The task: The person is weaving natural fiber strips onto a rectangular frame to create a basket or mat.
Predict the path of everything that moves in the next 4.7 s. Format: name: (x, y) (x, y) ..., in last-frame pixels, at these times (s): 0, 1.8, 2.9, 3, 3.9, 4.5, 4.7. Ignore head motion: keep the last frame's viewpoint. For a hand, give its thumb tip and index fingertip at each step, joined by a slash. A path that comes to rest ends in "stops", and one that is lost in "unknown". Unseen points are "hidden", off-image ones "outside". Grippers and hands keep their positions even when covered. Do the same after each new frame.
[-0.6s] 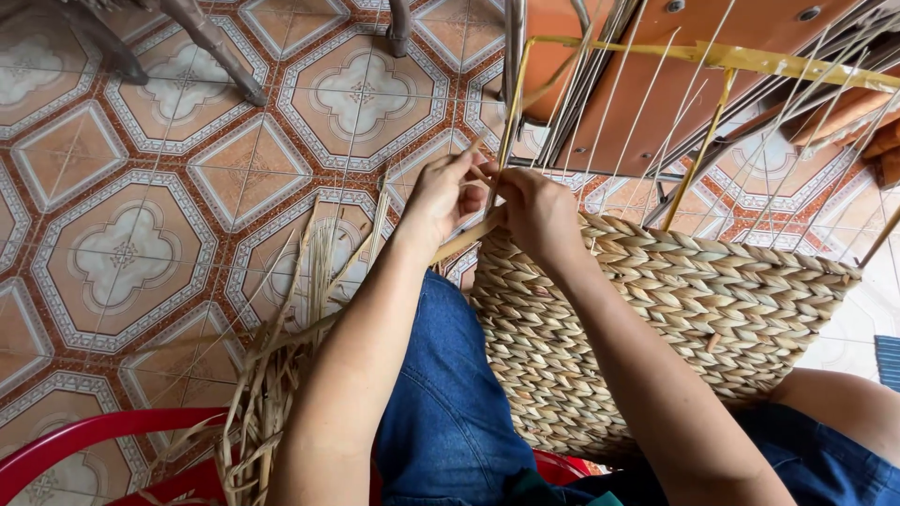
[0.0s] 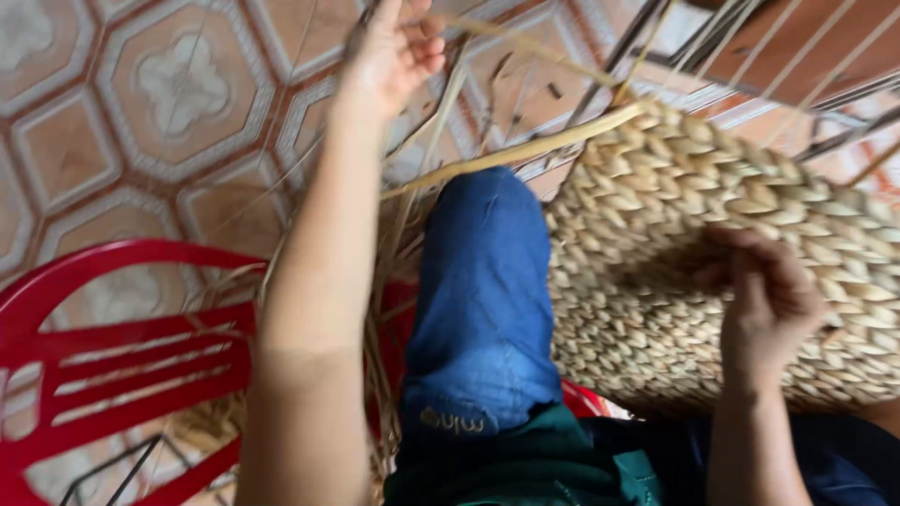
woven fiber panel on yellow frame: (717, 211) (717, 211) (805, 240) (806, 240) (810, 242) (798, 248) (797, 249)
wide flat fiber strip: (513, 153) (513, 153) (513, 153) (513, 153) (513, 153) (367, 95) (519, 79)
thin tan fiber strip: (527, 46) (545, 48) (413, 129) (413, 128) (354, 93) outside outside
pale bent fiber strip: hidden hidden hidden hidden (331, 88) outside outside
right hand: (745, 247)/(730, 246) (729, 223)/(724, 216) (645, 107)/(655, 90) (646, 110)/(652, 97) (576, 115)/(597, 109) (571, 79)/(598, 70) (575, 77)/(597, 72)

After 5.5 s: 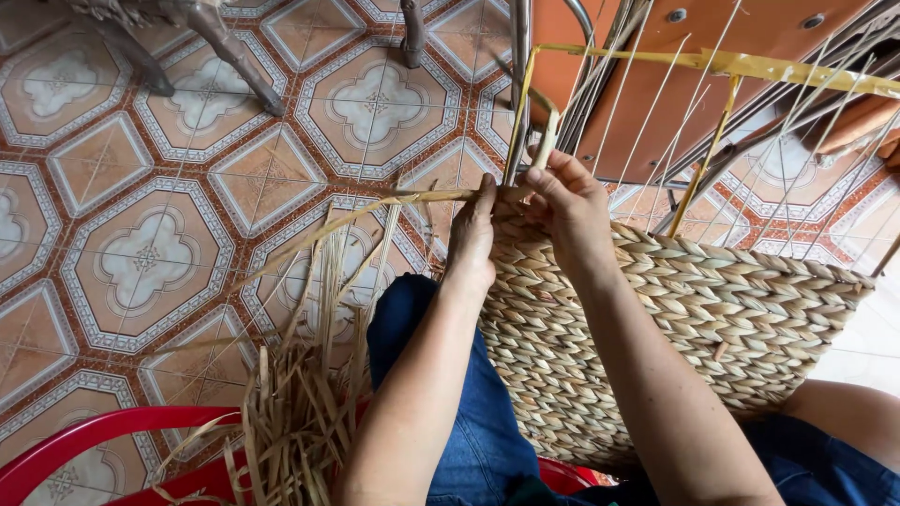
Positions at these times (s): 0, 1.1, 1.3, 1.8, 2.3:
woven fiber panel on yellow frame: (661, 267) (676, 271) (680, 274) (683, 265) (685, 260)
wide flat fiber strip: hidden (754, 184) (737, 228) (741, 246) (746, 265)
thin tan fiber strip: (366, 209) (540, 310) (546, 321) (535, 330) (536, 324)
pale bent fiber strip: (547, 119) (511, 62) (522, 89) (560, 109) (488, 85)
left hand: (491, 179)/(505, 188) (518, 188)/(516, 181) (525, 195)/(521, 185) (534, 193)/(539, 192) (536, 182)/(543, 184)
right hand: (531, 176)/(530, 155) (569, 279)/(551, 264) (553, 201)/(545, 196) (551, 211)/(548, 192) (595, 233)/(617, 224)

